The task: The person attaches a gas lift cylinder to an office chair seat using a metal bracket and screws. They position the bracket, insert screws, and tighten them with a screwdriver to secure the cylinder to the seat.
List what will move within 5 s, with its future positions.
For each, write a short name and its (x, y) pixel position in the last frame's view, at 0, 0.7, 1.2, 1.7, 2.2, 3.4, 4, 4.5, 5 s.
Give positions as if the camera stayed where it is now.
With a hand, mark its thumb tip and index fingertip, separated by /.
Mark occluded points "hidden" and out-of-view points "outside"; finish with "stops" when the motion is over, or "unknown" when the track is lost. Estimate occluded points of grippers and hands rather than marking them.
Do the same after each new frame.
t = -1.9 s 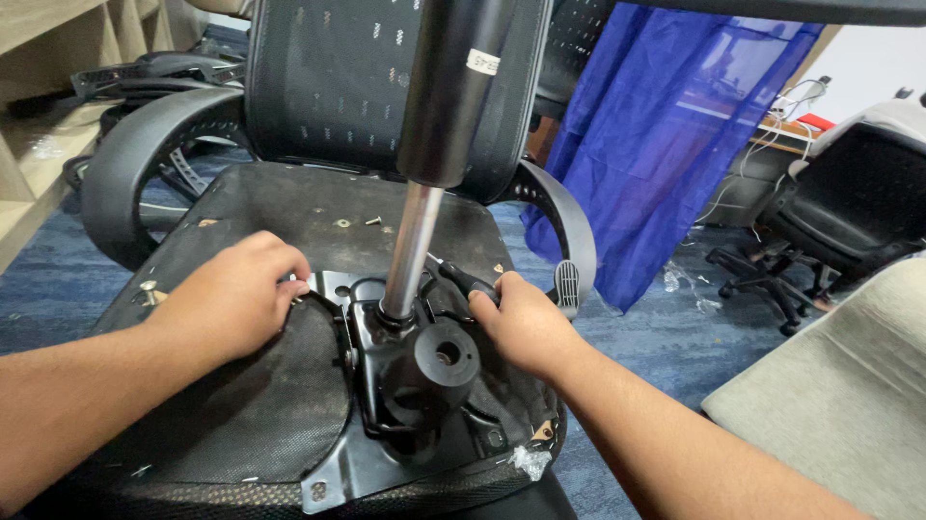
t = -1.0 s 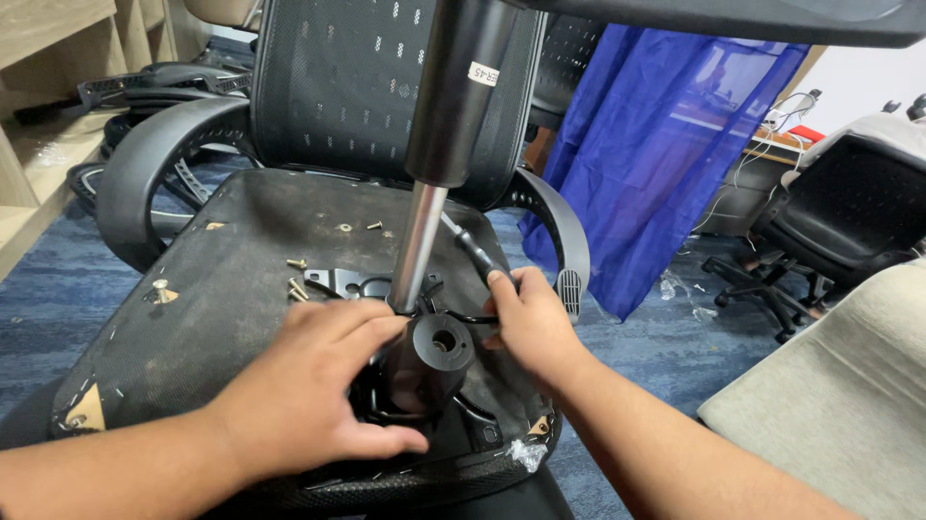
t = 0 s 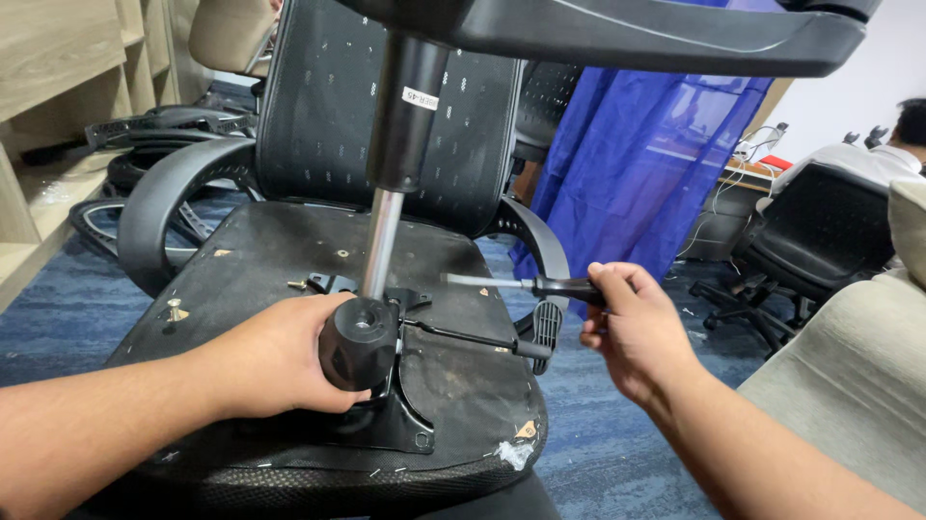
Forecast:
gas lift cylinder with black bracket and base: (376, 277) (384, 270) (384, 270) (384, 270) (384, 270) (387, 294) (376, 297) stops
black-handled screwdriver: (543, 286) (496, 319) (483, 324) (484, 333) (487, 333) (537, 348) (572, 457) (637, 484) (660, 494)
black office chair seat: (333, 329) (333, 329) (333, 329) (333, 329) (333, 329) (333, 329) (338, 323) (325, 347) (308, 376)
left hand: (368, 400)/(380, 339) (465, 365)/(479, 284) (439, 419)/(446, 330) (439, 411)/(448, 333) (444, 425)/(469, 388) (412, 406)/(384, 337) (228, 315)/(208, 359) (208, 337)/(180, 382) (174, 352)/(99, 342)
right hand: (594, 269)/(596, 280) (519, 292)/(530, 272) (515, 299)/(524, 275) (524, 293)/(523, 306) (537, 301)/(534, 298) (580, 278)/(569, 289) (538, 374)/(534, 397) (548, 406)/(571, 440) (553, 432)/(591, 458)

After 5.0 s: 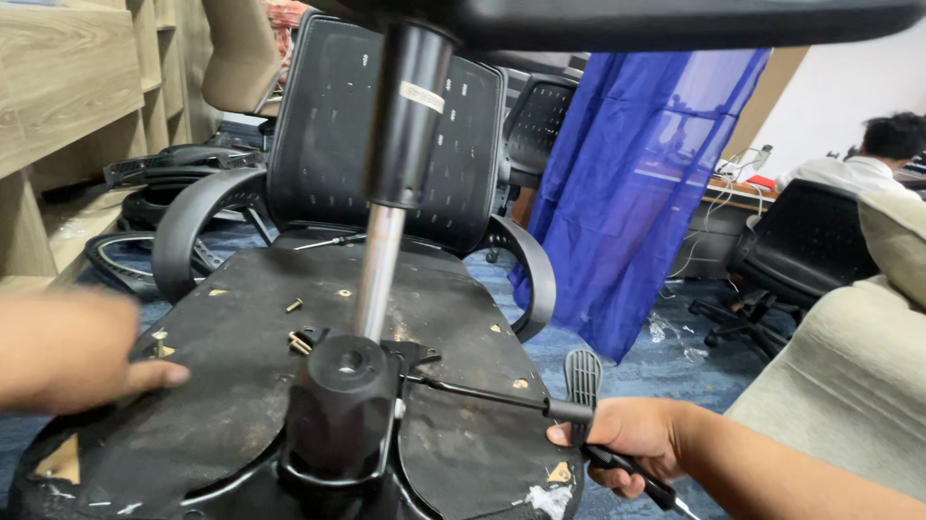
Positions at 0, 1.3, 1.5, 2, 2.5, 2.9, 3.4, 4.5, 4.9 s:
black-handled screwdriver: (654, 490) (525, 320) (491, 353) (495, 355) (498, 355) (500, 356) (503, 357) (509, 360) (511, 364)
left hand: (194, 362)/(126, 355) (502, 441)/(518, 343) (489, 448)/(464, 337) (458, 429)/(467, 353) (460, 432)/(470, 360) (456, 434)/(473, 369) (456, 430)/(474, 377) (457, 433)/(482, 383) (462, 437)/(487, 389)
right hand: (550, 434)/(587, 459) (540, 278)/(541, 280) (533, 283)/(541, 289) (532, 289)/(534, 285) (535, 293)/(544, 295) (535, 297)/(544, 294) (542, 295)/(539, 289) (538, 295)/(539, 284) (534, 296)/(538, 293)

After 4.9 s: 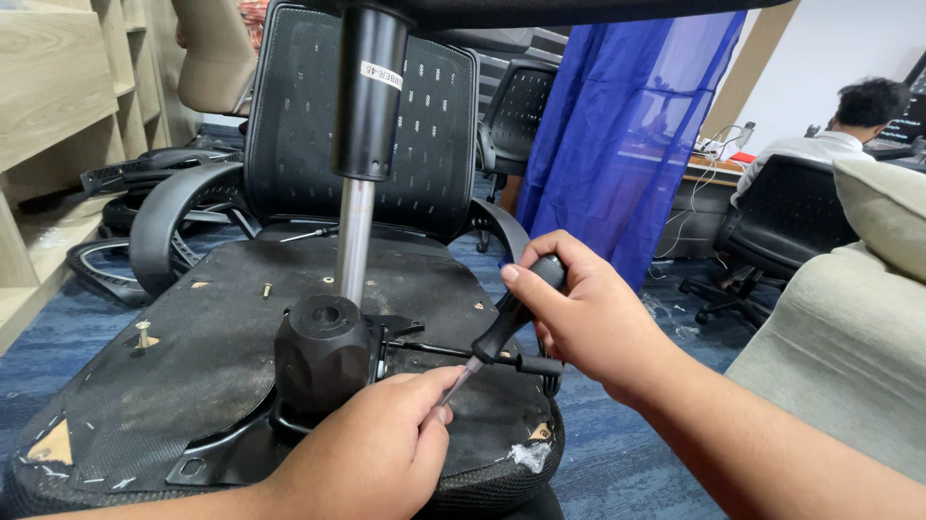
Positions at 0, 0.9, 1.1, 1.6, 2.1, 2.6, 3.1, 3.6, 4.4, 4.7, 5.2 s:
gas lift cylinder with black bracket and base: (350, 277) (350, 277) (350, 277) (364, 248) (361, 237) (356, 267) (356, 267) (356, 267) (356, 267) (353, 264) (355, 278)
black-handled screwdriver: (491, 342) (516, 308) (482, 328) (474, 325) (470, 331) (480, 332) (479, 336) stops
left hand: (442, 418)/(467, 369) (481, 372)/(476, 324) (453, 342)/(434, 325) (391, 255)/(417, 322) (406, 366)/(392, 354) (476, 380)/(456, 295) (452, 366)/(465, 355) (455, 365)/(465, 367) (380, 356)/(364, 262) (375, 370)/(361, 334) (383, 406)/(373, 354)
right hand: (510, 272)/(515, 270) (526, 280)/(524, 267) (527, 274)/(525, 254) (511, 259)/(513, 261) (498, 272)/(510, 264) (505, 277)/(517, 265) (521, 270)/(519, 278) (514, 272)/(518, 277) (532, 284)/(528, 272) (531, 284)/(528, 273) (526, 281)/(521, 275)

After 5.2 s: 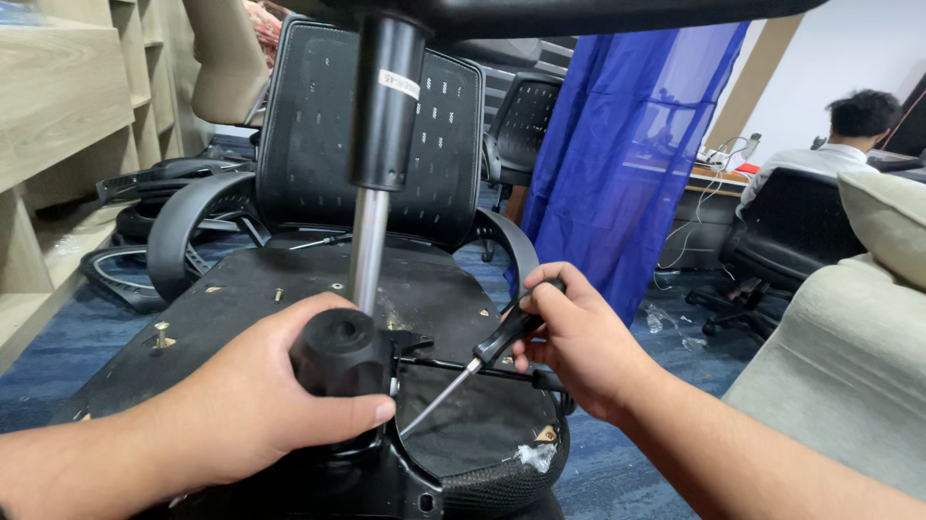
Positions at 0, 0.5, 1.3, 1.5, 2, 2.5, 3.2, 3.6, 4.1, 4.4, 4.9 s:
gas lift cylinder with black bracket and base: (363, 289) (364, 288) (370, 293) (369, 289) (372, 266) stops
black-handled screwdriver: (488, 351) (601, 385) (405, 370) (403, 364) (487, 393) (467, 357) (460, 350) (395, 290) (400, 288) stops
black office chair seat: (318, 358) (318, 358) (315, 370) (314, 381) stops
left hand: (389, 415)/(380, 364) (245, 290)/(186, 298) (225, 337)/(178, 329) (272, 362)/(300, 309) (335, 375)/(357, 322) (345, 353)/(352, 298) (352, 353)/(347, 307) (360, 349)/(344, 311) (365, 351)/(349, 306) (370, 349)/(349, 305) (293, 321)/(289, 294)
right hand: (530, 293)/(525, 287) (561, 301)/(562, 315) (338, 448)/(349, 353) (330, 426)/(328, 355) (345, 370)/(349, 304) (354, 350)/(350, 292) (358, 350)/(345, 295) (336, 337)/(357, 285) (348, 334)/(357, 284) (347, 333)/(356, 284) (346, 333)/(369, 288)

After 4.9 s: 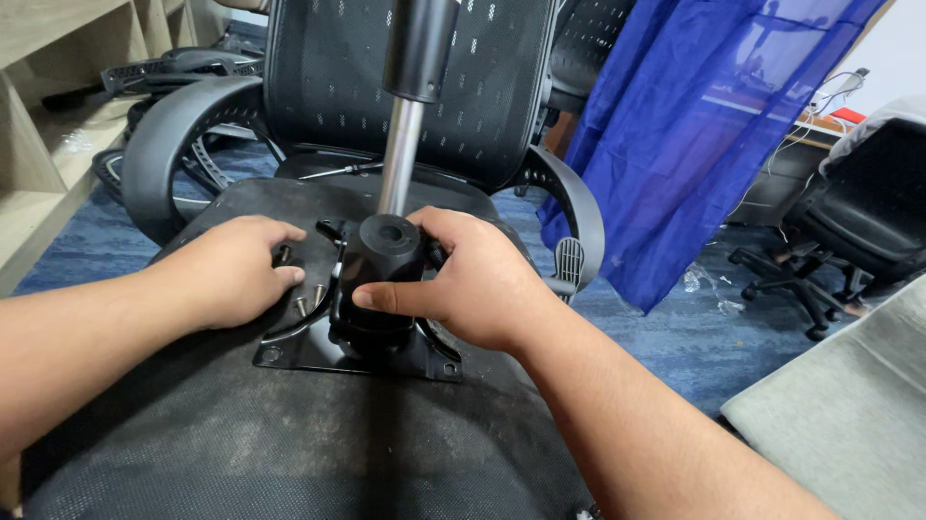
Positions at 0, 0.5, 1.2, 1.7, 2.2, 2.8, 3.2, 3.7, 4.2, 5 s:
silver screw: (285, 254) (296, 250) (309, 244) (327, 215) stops
left hand: (302, 269)/(299, 236) (301, 253)/(307, 251) (309, 235)/(313, 225) (323, 208)/(325, 202) (325, 213)/(336, 203) (323, 209)/(366, 166) (322, 211)/(357, 182) (304, 281)/(312, 271) (311, 308)/(310, 296) (292, 327)/(312, 304)

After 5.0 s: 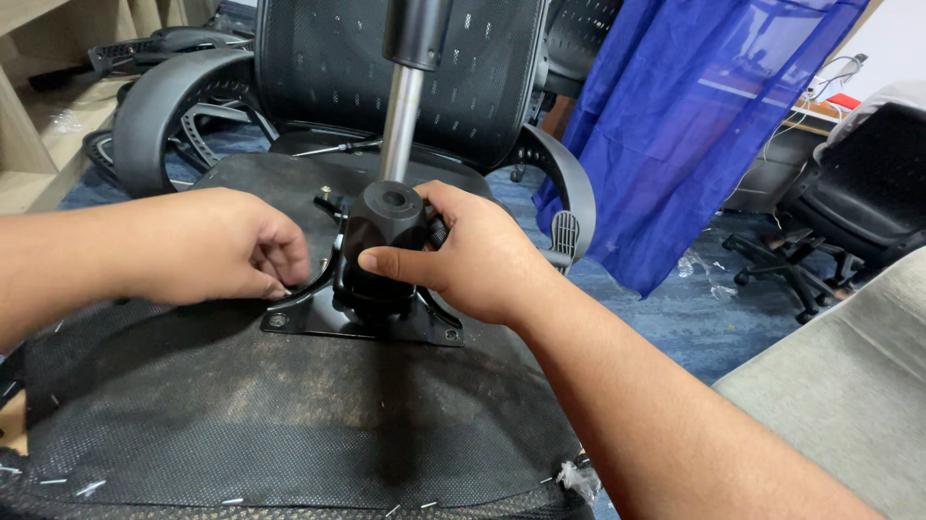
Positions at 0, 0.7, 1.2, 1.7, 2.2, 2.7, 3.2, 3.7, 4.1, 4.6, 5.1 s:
black-handled screwdriver: (437, 233) (439, 234) (438, 234) (439, 232) (440, 236) (593, 222) (609, 229) (606, 240) (492, 299) hidden hidden
silver screw: (318, 262) (318, 262) (318, 262) (318, 262) (326, 261) (315, 153) (470, 312) (466, 311) (465, 310) (467, 312) (468, 318)
left hand: (288, 297)/(309, 276) (294, 312)/(329, 253) (297, 322)/(330, 265) (287, 256)/(301, 244) (326, 274)/(315, 270) (316, 159)/(310, 153) (468, 317)/(464, 301) (460, 309)/(453, 304) (457, 308)/(454, 307) (460, 313)/(455, 306) (462, 321)/(457, 314)
right hand: (366, 265)/(392, 217) (367, 268)/(396, 220) (367, 266)/(396, 219) (367, 265)/(396, 216) (370, 269)/(395, 210) (635, 113)/(632, 105) (650, 136)/(650, 126) (638, 138)/(636, 125) (473, 324)/(455, 317) (482, 326)/(462, 322) (483, 327)/(461, 323)

